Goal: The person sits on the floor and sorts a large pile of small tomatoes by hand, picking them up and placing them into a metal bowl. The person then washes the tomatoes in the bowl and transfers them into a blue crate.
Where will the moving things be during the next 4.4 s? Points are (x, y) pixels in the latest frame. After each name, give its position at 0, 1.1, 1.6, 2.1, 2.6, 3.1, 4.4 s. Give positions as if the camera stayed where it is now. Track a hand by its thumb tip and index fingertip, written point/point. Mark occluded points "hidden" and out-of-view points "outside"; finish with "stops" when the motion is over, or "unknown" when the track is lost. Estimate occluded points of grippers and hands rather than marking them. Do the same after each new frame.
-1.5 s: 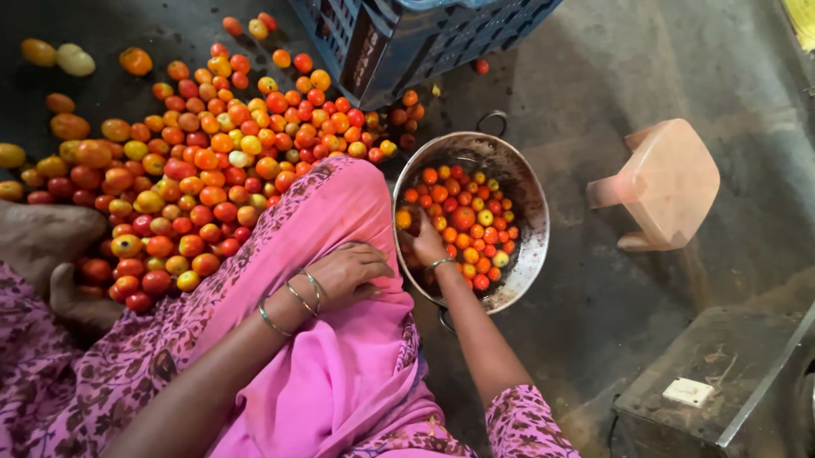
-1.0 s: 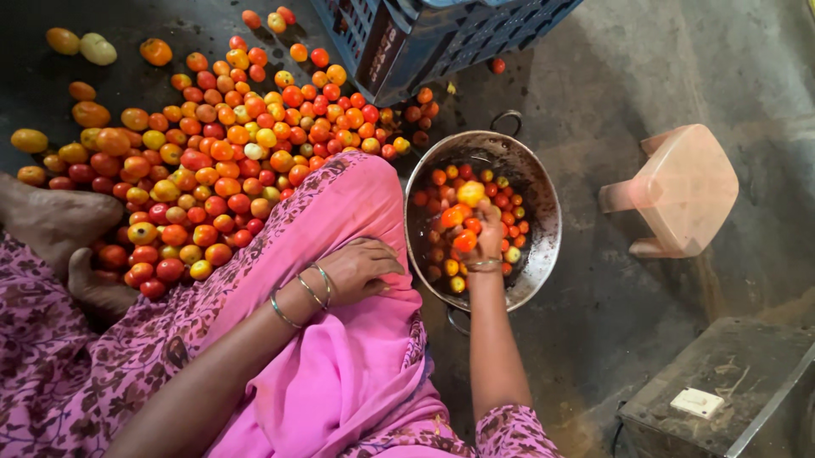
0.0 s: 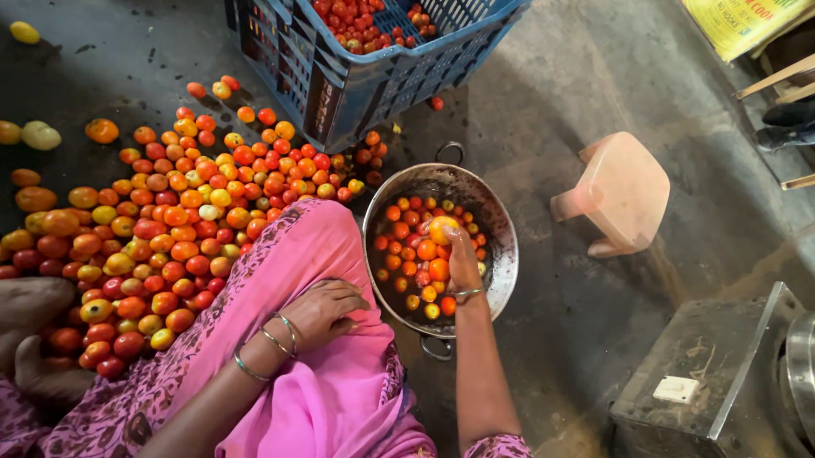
handful of small red tomatoes: hidden hidden hidden hidden (397, 225) (454, 198) hidden
right hand: (451, 228)/(436, 222) (429, 3)/(450, 2) (424, 207)/(451, 189) (381, 254)/(390, 224) (385, 236)/(394, 208) (439, 210)/(450, 190) unknown

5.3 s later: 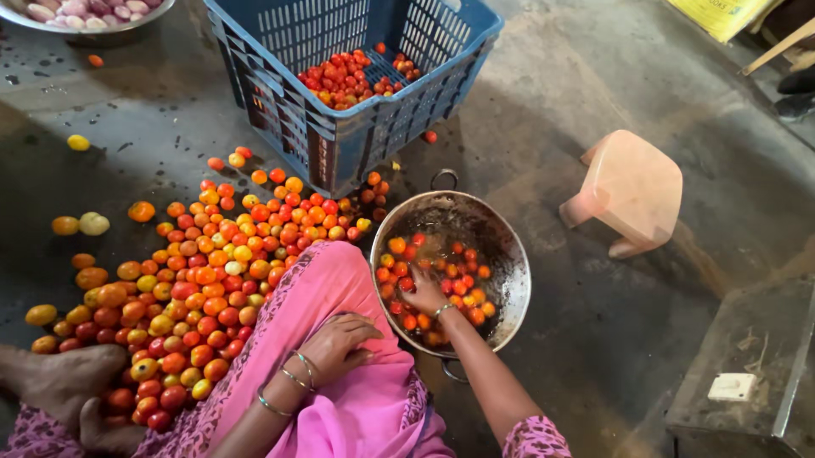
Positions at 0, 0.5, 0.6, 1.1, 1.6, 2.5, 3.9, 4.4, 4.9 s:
handful of red-orange tomatoes: hidden (399, 287) (402, 291) (403, 279) (392, 283) (420, 274) (505, 237) (485, 240) (458, 255)
right hand: (390, 289)/(408, 253) (386, 300)/(402, 255) (389, 303)/(401, 261) (399, 280)/(401, 255) (381, 295)/(390, 266) (413, 282)/(411, 274) (489, 235)/(498, 231) (468, 244)/(477, 236) (442, 262)/(449, 253)

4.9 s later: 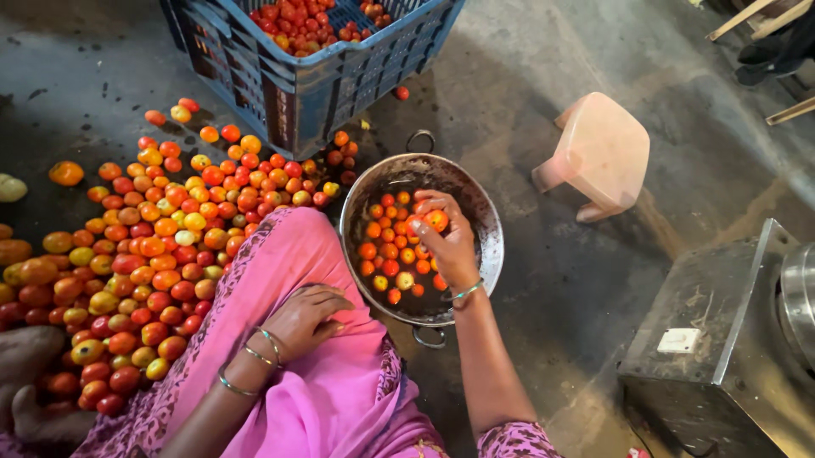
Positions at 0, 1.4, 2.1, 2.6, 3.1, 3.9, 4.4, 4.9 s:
handful of small red tomatoes: hidden hidden hidden hidden hidden (403, 254) (402, 245) (407, 235)
left hand: (338, 330)/(349, 309) (288, 325)/(291, 307) (93, 330)/(65, 319) (57, 363)/(10, 357) (31, 382)/outside (34, 378)/outside (63, 349)/outside (66, 347)/outside
right hand: (416, 226)/(422, 217) (454, 149)/(472, 126) (137, 184)/(93, 87) (410, 251)/(435, 212) (386, 265)/(387, 236) (392, 252)/(393, 242) (394, 247)/(391, 234) (400, 236)/(395, 228)

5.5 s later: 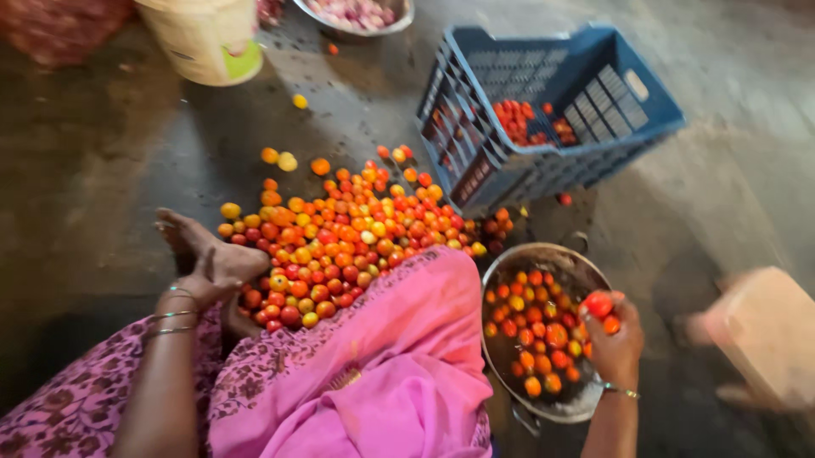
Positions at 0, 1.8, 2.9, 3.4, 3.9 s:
left hand: (251, 281)/(211, 233) (224, 311)/(182, 263) (235, 298)/(189, 252) stops
right hand: (585, 313)/(597, 302) (608, 172)/(608, 180) (490, 316)/(500, 302) (479, 313)/(491, 296) (481, 312)/(486, 298)

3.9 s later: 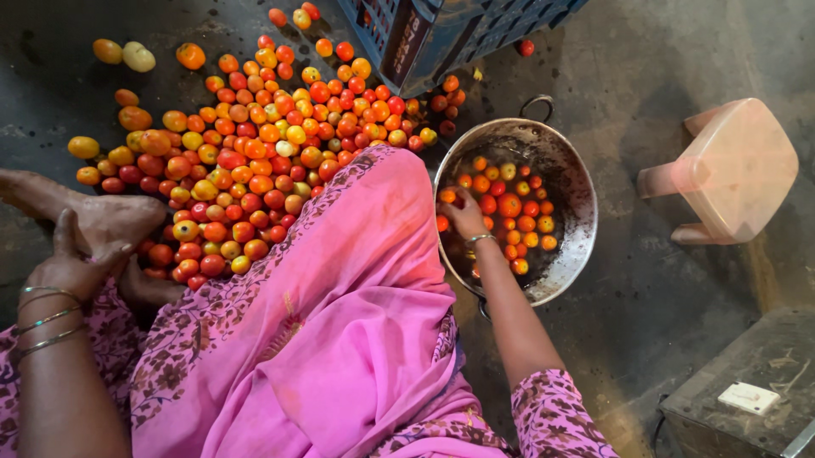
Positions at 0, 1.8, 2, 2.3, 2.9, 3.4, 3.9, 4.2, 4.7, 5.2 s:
handful of small red tomatoes: hidden hidden hidden hidden (501, 244) (501, 245) (476, 241) (454, 228) (458, 222) (480, 209)

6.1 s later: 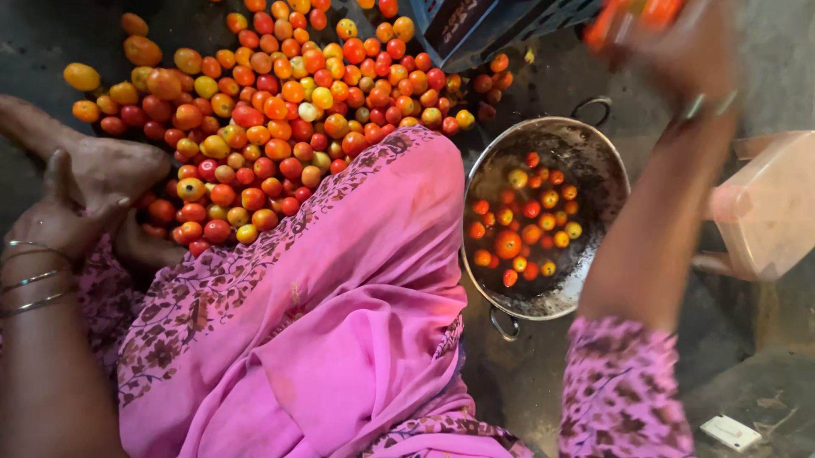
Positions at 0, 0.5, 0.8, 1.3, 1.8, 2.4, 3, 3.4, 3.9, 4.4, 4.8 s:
handful of red-orange tomatoes: hidden hidden hidden hidden (473, 224) (473, 215) (478, 211) (555, 185) (540, 161) hidden hidden
left hand: (136, 202)/(47, 140) (127, 213)/(43, 153) (138, 198)/(43, 145) (145, 186)/(47, 131) (147, 185)/(49, 128) (144, 190)/(47, 128) stops
right hand: (625, 26)/outside (654, 11)/(660, 21) (529, 164)/(548, 146) (458, 221)/(471, 197) (457, 236)/(465, 210) (460, 224)/(464, 188) (477, 212)/(473, 187) (566, 194)/(576, 157) (556, 148)/(557, 131) unknown

